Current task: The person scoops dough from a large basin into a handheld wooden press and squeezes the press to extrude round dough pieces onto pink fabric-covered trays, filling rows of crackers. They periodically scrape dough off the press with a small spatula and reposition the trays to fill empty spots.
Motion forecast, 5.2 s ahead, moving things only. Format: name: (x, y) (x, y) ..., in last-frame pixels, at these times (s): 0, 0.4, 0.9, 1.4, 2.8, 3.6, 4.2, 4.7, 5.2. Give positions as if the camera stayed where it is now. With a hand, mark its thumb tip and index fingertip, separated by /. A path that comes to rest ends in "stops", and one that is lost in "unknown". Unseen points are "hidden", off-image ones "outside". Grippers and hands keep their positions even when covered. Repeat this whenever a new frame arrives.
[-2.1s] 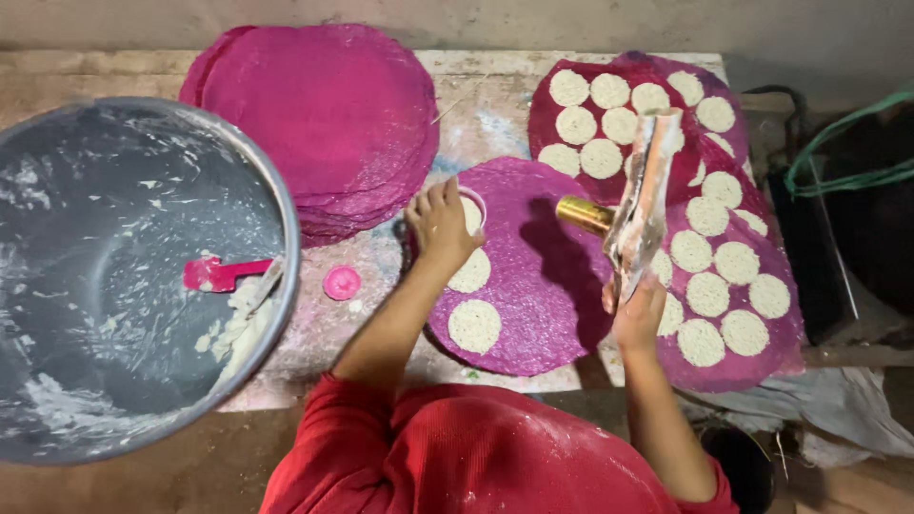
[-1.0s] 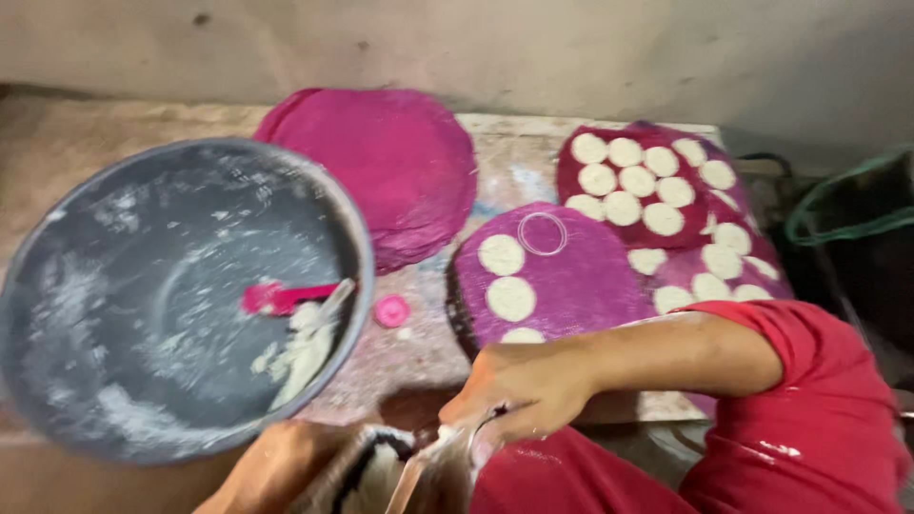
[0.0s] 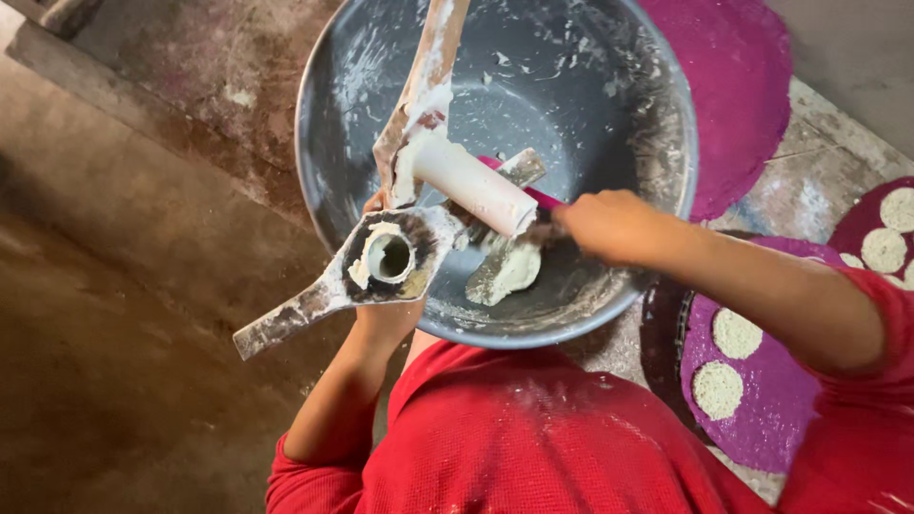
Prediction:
wooden dough press with brass barrel: (403, 228) (398, 243) (388, 191) (499, 204) (430, 183) (430, 172) (402, 141) (399, 122) (606, 232)
flat dough-covered scraper blade: (511, 250) (513, 263) (536, 265) (538, 202) (493, 191) (487, 174) (463, 145) (466, 140) (508, 212)
left hand: (443, 244)/(415, 203) (445, 247)/(421, 211) (440, 208)/(394, 153) (516, 238)/(515, 192) (458, 211)/(439, 139) (468, 191)/(447, 125) (429, 144)/(391, 96) (420, 125)/(377, 60) (534, 289)/(560, 247)
right hand: (592, 251)/(574, 235) (588, 262)/(575, 254) (585, 278)/(561, 260) (578, 224)/(591, 212) (652, 239)/(622, 217) (599, 213)/(584, 193) (508, 201)/(489, 174) (519, 209)/(509, 180) (764, 280)/(672, 159)

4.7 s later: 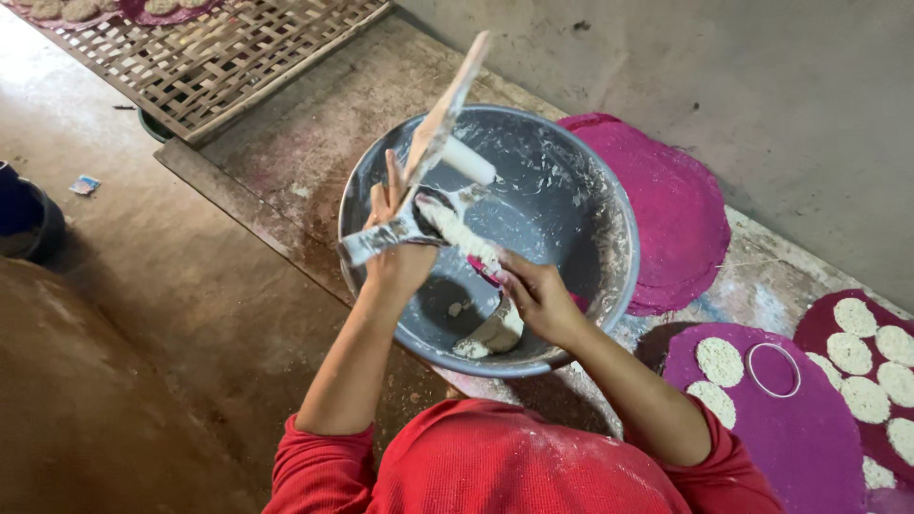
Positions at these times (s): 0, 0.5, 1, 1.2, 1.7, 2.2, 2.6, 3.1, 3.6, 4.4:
wooden dough press with brass barrel: (417, 207) (565, 285) (686, 509) outside outside outside outside (765, 458) (716, 414) (719, 417)
flat dough-covered scraper blade: (468, 240) (497, 288) (508, 324) stops
round tray covered in purple cloth: (771, 421) (771, 421) (771, 421) (771, 421) (725, 440) (729, 441) (768, 434) stops
left hand: (432, 211)/(407, 167) (514, 340)/(537, 310) outside/(671, 454) outside (753, 351)/(747, 333) (649, 369)/(641, 346) (643, 455)/(641, 389) (719, 323)/(757, 338) (652, 305)/(662, 315) (668, 304)/(680, 319)
right hand: (503, 276)/(495, 255) (669, 301)/(601, 226) outside outside outside outside outside outside (770, 451)/(735, 505) (769, 453)/(741, 503)

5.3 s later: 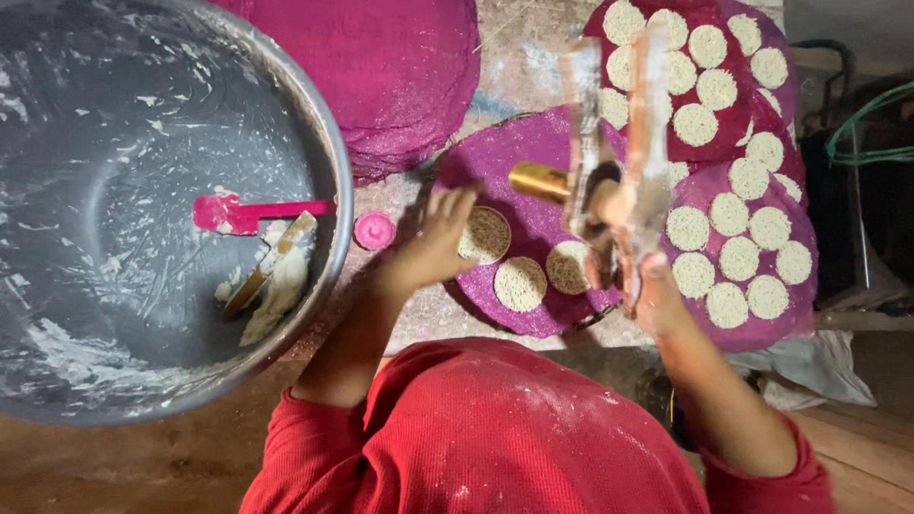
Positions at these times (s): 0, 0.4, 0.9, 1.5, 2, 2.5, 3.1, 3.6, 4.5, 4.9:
wooden dough press with brass barrel: (607, 197) (656, 194) (549, 181) (523, 158) (505, 155) (523, 139) (646, 162) (745, 263) (380, 464) (169, 362)
white plastic ring mold: (481, 234) (496, 183) (493, 182) (493, 182) (493, 182) (493, 182) (493, 178) (549, 208) (527, 214) (527, 214)
left hand: (480, 256)/(476, 182) (495, 223)/(487, 134) (432, 63)/(479, 82) (414, 79)/(441, 106) (396, 58)/(425, 89) (411, 51)/(440, 71) (499, 204)/(466, 136) (550, 237)/(539, 190) (372, 500)/(428, 422) (54, 429)/(118, 353)
right hand: (659, 255)/(595, 251) (698, 258)/(629, 241) (603, 190)/(584, 245) (569, 161)/(586, 208) (549, 165)/(553, 206) (562, 149)/(575, 195) (676, 224)/(618, 214) (744, 321)/(698, 292) (451, 459)/(448, 387) (327, 265)/(320, 252)

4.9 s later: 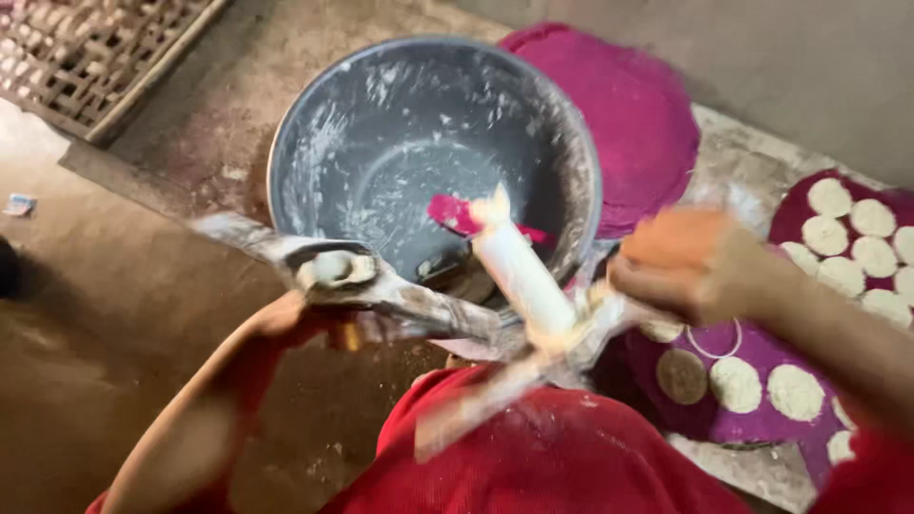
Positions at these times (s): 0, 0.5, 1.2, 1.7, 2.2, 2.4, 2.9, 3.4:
wooden dough press with brass barrel: (457, 307) (349, 228) (358, 243) (354, 240) (384, 238) (423, 233) (378, 200) (364, 180)
flat dough-covered scraper blade: (446, 266) (457, 275) (475, 269) (466, 276) (469, 238) (437, 243) (398, 188) (430, 218)
left hand: (358, 317)/(398, 286) (378, 252)/(346, 208) (387, 256)/(343, 208) (390, 248)/(343, 204) (415, 259)/(369, 171) (442, 266)/(428, 196) (398, 210)/(373, 174) (392, 195)/(349, 139)
right hand: (618, 287)/(622, 276) (483, 259)/(480, 249) (557, 242)/(548, 232) (503, 295)/(492, 296) (521, 239)/(523, 245) (487, 251)/(497, 241) (474, 238)/(445, 200) (472, 250)/(462, 228)

